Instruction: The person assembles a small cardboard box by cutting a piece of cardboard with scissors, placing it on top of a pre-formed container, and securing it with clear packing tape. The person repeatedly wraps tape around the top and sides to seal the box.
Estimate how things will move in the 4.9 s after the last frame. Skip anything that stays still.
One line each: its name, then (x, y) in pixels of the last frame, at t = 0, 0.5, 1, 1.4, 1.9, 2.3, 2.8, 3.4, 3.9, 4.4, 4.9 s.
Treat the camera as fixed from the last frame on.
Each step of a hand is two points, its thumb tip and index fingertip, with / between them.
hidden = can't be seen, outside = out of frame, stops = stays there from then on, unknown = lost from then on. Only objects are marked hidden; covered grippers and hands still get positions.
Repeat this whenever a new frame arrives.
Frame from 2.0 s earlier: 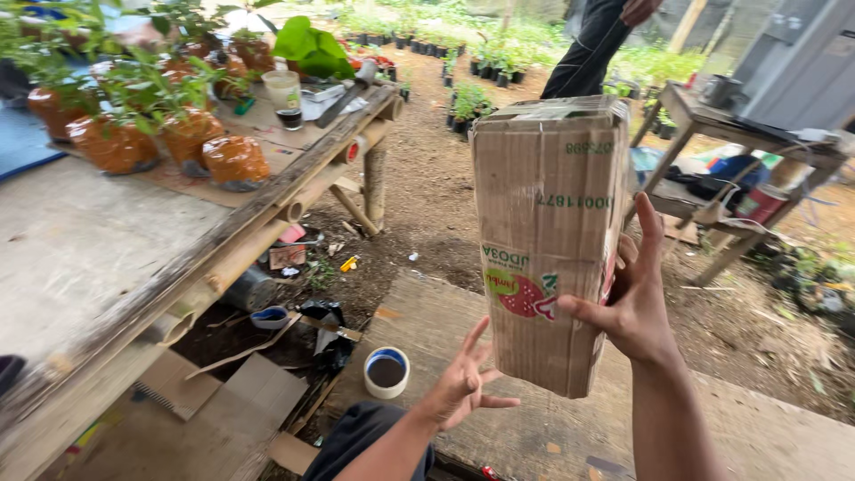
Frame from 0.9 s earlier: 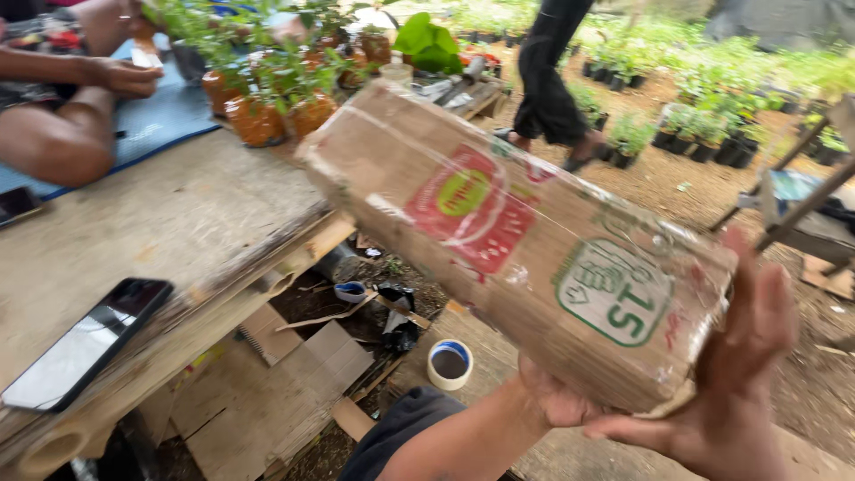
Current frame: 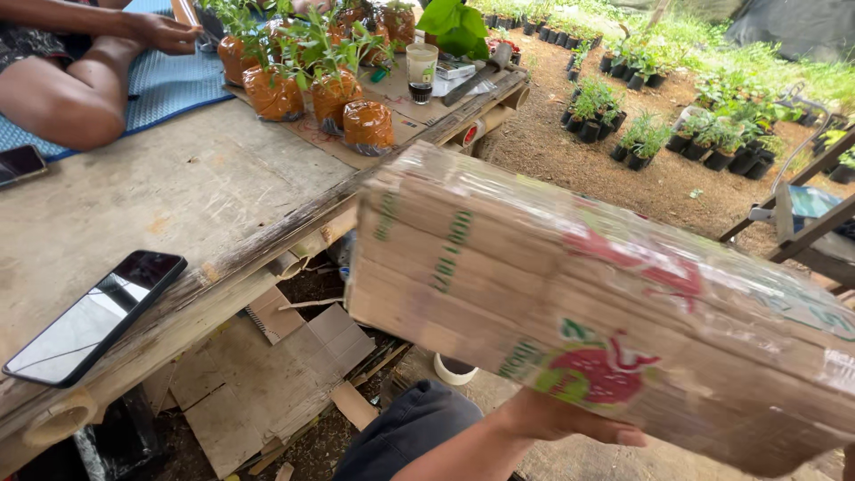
tall taped cardboard box: (594, 307) (627, 341) (553, 347) (584, 337) (499, 347) (480, 383) (596, 344) (613, 315) (811, 427) (692, 399) (616, 318)
left hand: (620, 448)/(628, 384) (663, 432)/(682, 366) (600, 479)/(614, 396) outside/(609, 410) (593, 450)/(618, 391) outside/(641, 420) outside/(647, 438) outside/(639, 409) outside/(590, 358) outside/(643, 434) (597, 454)/(591, 344)
right hand: (831, 328)/(847, 276) (832, 392)/(789, 323) unknown

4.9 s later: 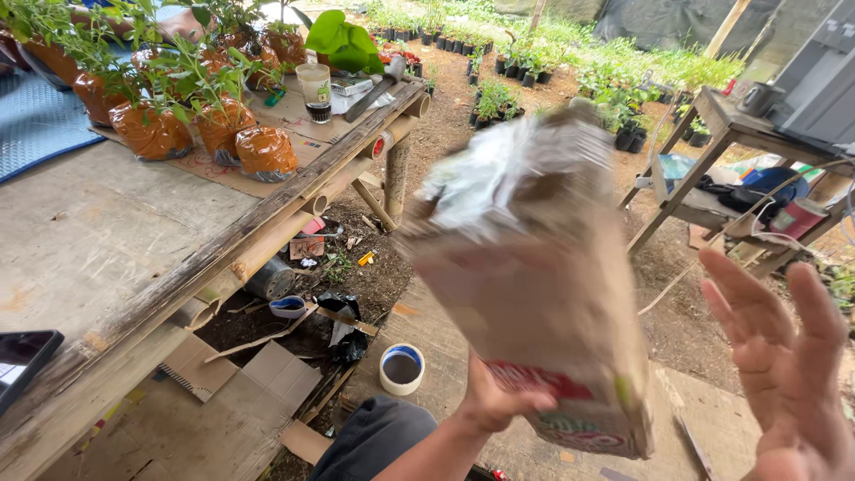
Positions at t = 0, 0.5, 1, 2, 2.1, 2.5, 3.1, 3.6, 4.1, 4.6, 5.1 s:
tall taped cardboard box: (534, 281) (512, 301) (511, 314) (599, 259) (599, 259) (602, 308) (597, 288) (579, 335) (597, 391) (638, 438) (614, 424)
left hand: (544, 400)/(521, 310) (463, 309)/(519, 294) (451, 317)/(515, 296) (594, 382)/(491, 306) (588, 382)/(502, 313) (569, 427)/(519, 288) (585, 396)/(508, 296) (553, 388)/(515, 278) (533, 480)/(479, 294) outside/(495, 352) (497, 449)/(514, 356)
right hand: (794, 454)/(792, 258) (621, 479)/(595, 317) (572, 440)/(612, 285) (568, 346)/(606, 269) (583, 335)/(591, 282) (627, 329)/(628, 290) (620, 322)/(623, 280) (588, 365)/(614, 262) (640, 469)/(714, 306) (745, 356)/(666, 333) outside/(693, 399)

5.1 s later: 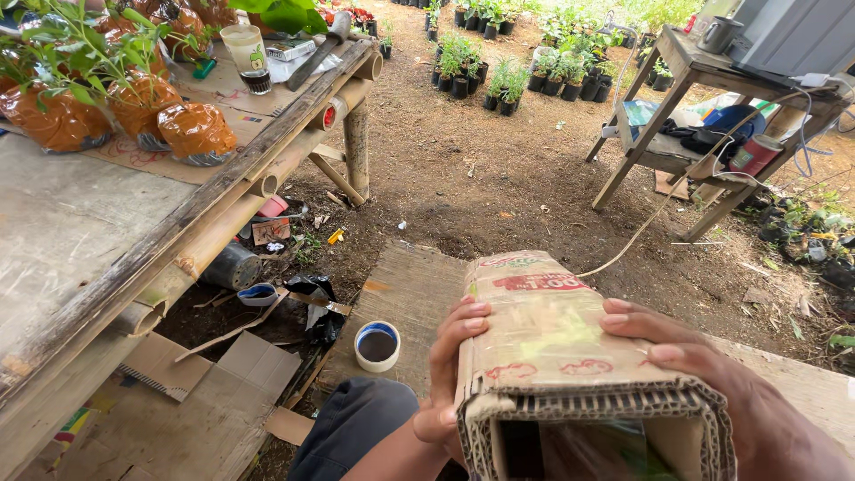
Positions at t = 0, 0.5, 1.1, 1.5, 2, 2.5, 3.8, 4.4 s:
tall taped cardboard box: (574, 374) (555, 289) (513, 320) (531, 376) (512, 322) (519, 320) (532, 355) (518, 423)
left hand: (462, 412)/(475, 318) (575, 349)/(488, 263) (484, 349)/(466, 239) (460, 374)/(507, 264) (451, 286)/(458, 245) (495, 332)/(494, 318) (498, 363)/(515, 289) (483, 456)/(512, 364)
right hand: outside/(647, 342) (596, 341)/(624, 218) (615, 400)/(613, 233) (596, 448)/(545, 270) (547, 403)/(542, 239) (564, 278)/(538, 231) (554, 383)/(563, 325) (566, 456)/(573, 394)

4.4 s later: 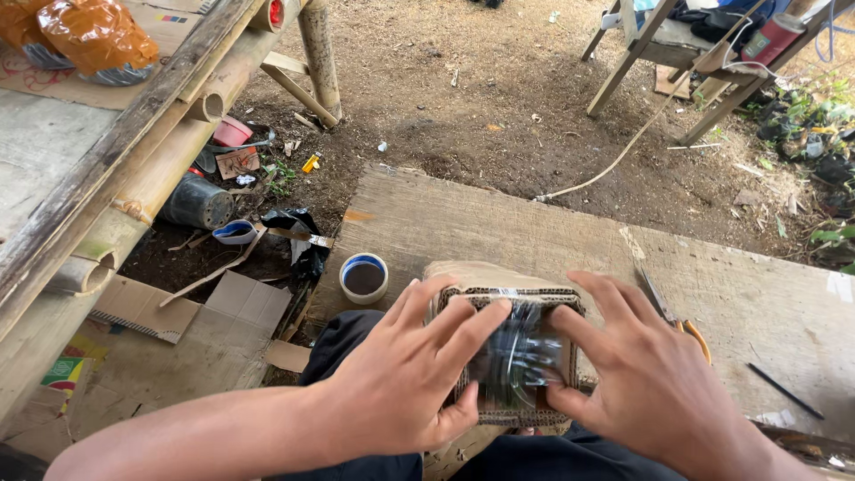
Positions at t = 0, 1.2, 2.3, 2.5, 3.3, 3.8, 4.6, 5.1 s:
tall taped cardboard box: (505, 347) (489, 246) (476, 260) stops
flat brown cardboard piece: (509, 407) (509, 407) (509, 407) (509, 407) (509, 407) (509, 407) (490, 418) (450, 414)
left hand: (467, 392)/(496, 299) (479, 230)/(486, 159) (513, 268)/(507, 187) (509, 276)/(517, 190) (257, 378)/(233, 343) (255, 431)/(258, 414) (463, 422)/(468, 419) (393, 403)/(392, 398)
right hand: (553, 382)/(563, 320) (545, 249)/(541, 171) (522, 299)/(530, 225) (522, 287)/(534, 210) (440, 306)/(413, 265) (517, 337)/(502, 323) (573, 415)/(574, 377) (488, 452)/(485, 402)

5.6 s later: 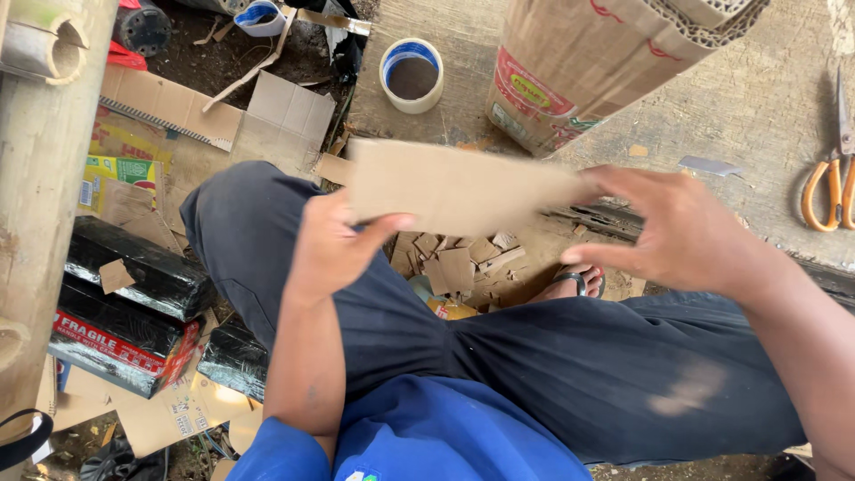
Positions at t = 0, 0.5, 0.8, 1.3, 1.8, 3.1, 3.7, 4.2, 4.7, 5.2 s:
flat brown cardboard piece: (461, 190) (260, 104) (480, 181) (554, 163) (649, 180) (550, 183) (421, 83) (467, 117) (470, 113) (476, 112)
orange-handled scissors: (838, 160) (838, 160) (826, 127) (817, 137) outside (746, 191) (603, 194) (599, 217) (590, 230) (588, 219)
left hand: (402, 221)/(401, 208) (263, 203)/(261, 163) (434, 226)/(455, 206) (488, 184)/(525, 173) (572, 190)/(622, 171) (484, 201)/(512, 177) (385, 151)/(409, 132) (430, 187)/(458, 162) (436, 189)/(466, 165) (443, 193)/(470, 165)
right hand: (574, 259)/(580, 185) (684, 153)/(698, 151) (794, 167)/(841, 128) (776, 152)/outside outside (683, 216)/(727, 187) (567, 224)/(585, 201) (557, 222)/(585, 214) (553, 243)/(572, 224) (551, 236)/(577, 214)

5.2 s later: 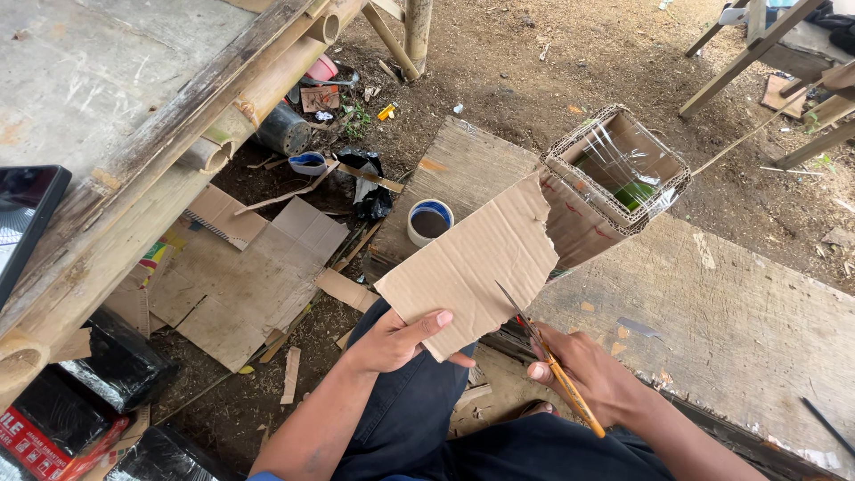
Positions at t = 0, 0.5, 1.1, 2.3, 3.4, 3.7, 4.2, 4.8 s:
flat brown cardboard piece: (469, 266) (468, 263) (481, 270) (479, 266) (497, 310) (478, 331) (471, 327) (467, 282)
orange-handled scissors: (552, 363) (556, 364) (553, 375) (551, 359) (557, 363) (559, 363) (572, 360) (557, 356)
left hand: (443, 318)/(465, 301) (441, 313)/(465, 296) (456, 321)/(477, 299) (461, 316)/(484, 298) (464, 325)/(482, 312) (470, 328)/(487, 323) (437, 304)/(463, 292) (468, 317)/(496, 298)
right hand: (527, 366)/(544, 357) (534, 369)/(548, 364) (532, 382)/(535, 326) (532, 374)/(544, 361) (531, 375)/(551, 369) (530, 373)/(550, 363) (575, 373)/(574, 391) (539, 368)/(544, 360)

